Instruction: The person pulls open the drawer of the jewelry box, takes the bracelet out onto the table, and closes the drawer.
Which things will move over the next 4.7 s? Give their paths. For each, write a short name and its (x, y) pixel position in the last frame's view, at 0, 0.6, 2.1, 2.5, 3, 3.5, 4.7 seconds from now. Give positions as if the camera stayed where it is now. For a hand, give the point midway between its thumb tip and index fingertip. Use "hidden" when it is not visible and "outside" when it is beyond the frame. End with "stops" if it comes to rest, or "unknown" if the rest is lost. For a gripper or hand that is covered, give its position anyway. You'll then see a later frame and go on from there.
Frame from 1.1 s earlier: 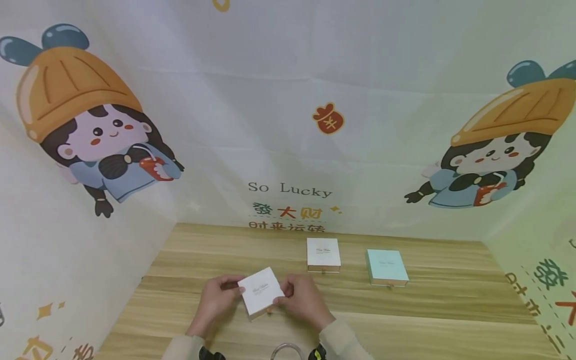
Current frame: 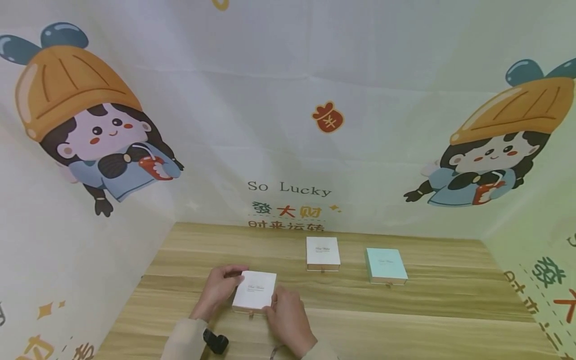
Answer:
left hand: (241, 267) (240, 267) (261, 245) (280, 235) (299, 229) (304, 234) (303, 237)
right hand: (263, 298) (263, 299) (304, 264) (319, 254) (327, 251) stops

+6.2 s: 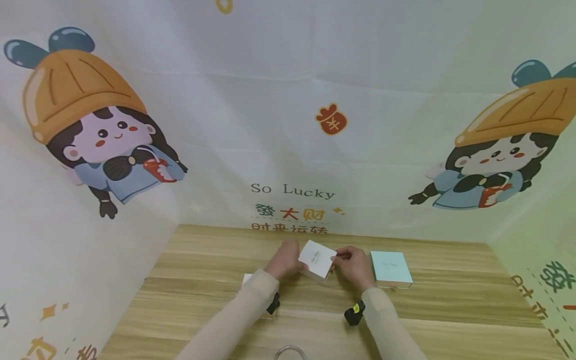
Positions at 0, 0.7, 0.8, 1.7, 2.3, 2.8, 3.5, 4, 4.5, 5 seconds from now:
left hand: (295, 258) (298, 262) (298, 262) (298, 258) (313, 255) stops
right hand: (325, 250) (319, 246) (319, 246) (322, 244) (321, 256) (321, 258) (323, 260) (325, 261) (328, 261) (330, 262)

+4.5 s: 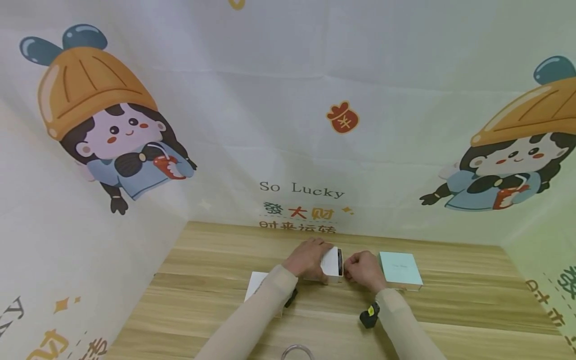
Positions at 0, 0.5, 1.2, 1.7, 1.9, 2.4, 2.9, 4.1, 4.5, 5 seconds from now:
right hand: (336, 261) (338, 261) (340, 262) (343, 262) (344, 262) (346, 261) (347, 261) (344, 252) (331, 253) (323, 256)

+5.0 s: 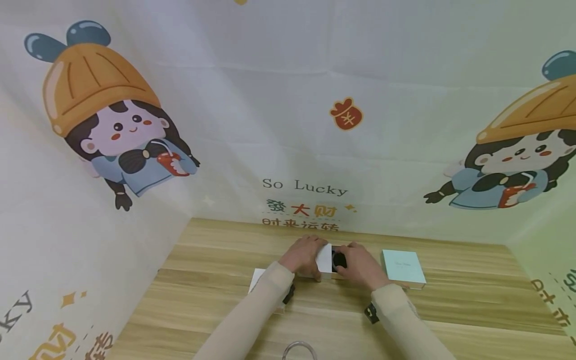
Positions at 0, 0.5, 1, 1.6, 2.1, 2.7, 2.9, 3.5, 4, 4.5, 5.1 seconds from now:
silver bangle bracelet: (342, 260) (339, 260) (339, 260) (340, 259) (341, 257) (343, 256) (345, 258) (334, 285) (329, 309) (329, 341) (327, 356)
right hand: (326, 254) (325, 254) (324, 254) (323, 254) (324, 253) (325, 252) (327, 252) (324, 272) (319, 296) (315, 329) (314, 347)

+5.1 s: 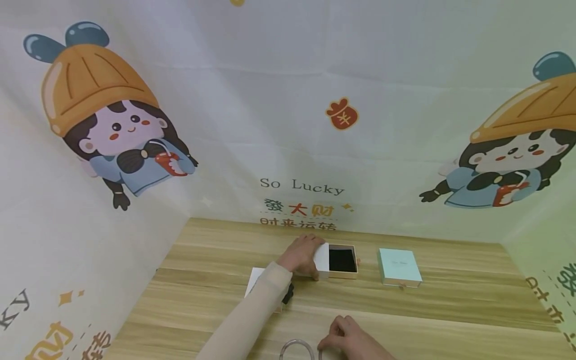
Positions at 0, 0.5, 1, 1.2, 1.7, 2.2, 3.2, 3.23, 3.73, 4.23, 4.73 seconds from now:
silver bangle bracelet: (324, 354) (333, 354) stops
right hand: (311, 345) (311, 341) (318, 306) (322, 292) (336, 263) (350, 248) (347, 255) stops

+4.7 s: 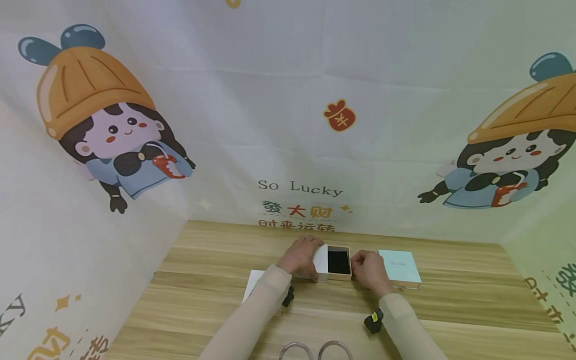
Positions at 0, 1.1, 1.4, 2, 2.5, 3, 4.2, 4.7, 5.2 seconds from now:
left hand: (312, 255) (312, 256) (312, 255) (312, 256) (312, 256) (309, 247) (296, 253) (296, 248) (298, 245)
right hand: (343, 257) (332, 256) (328, 256) (322, 256) (320, 255) (320, 247) (316, 246) (322, 252) (326, 259)

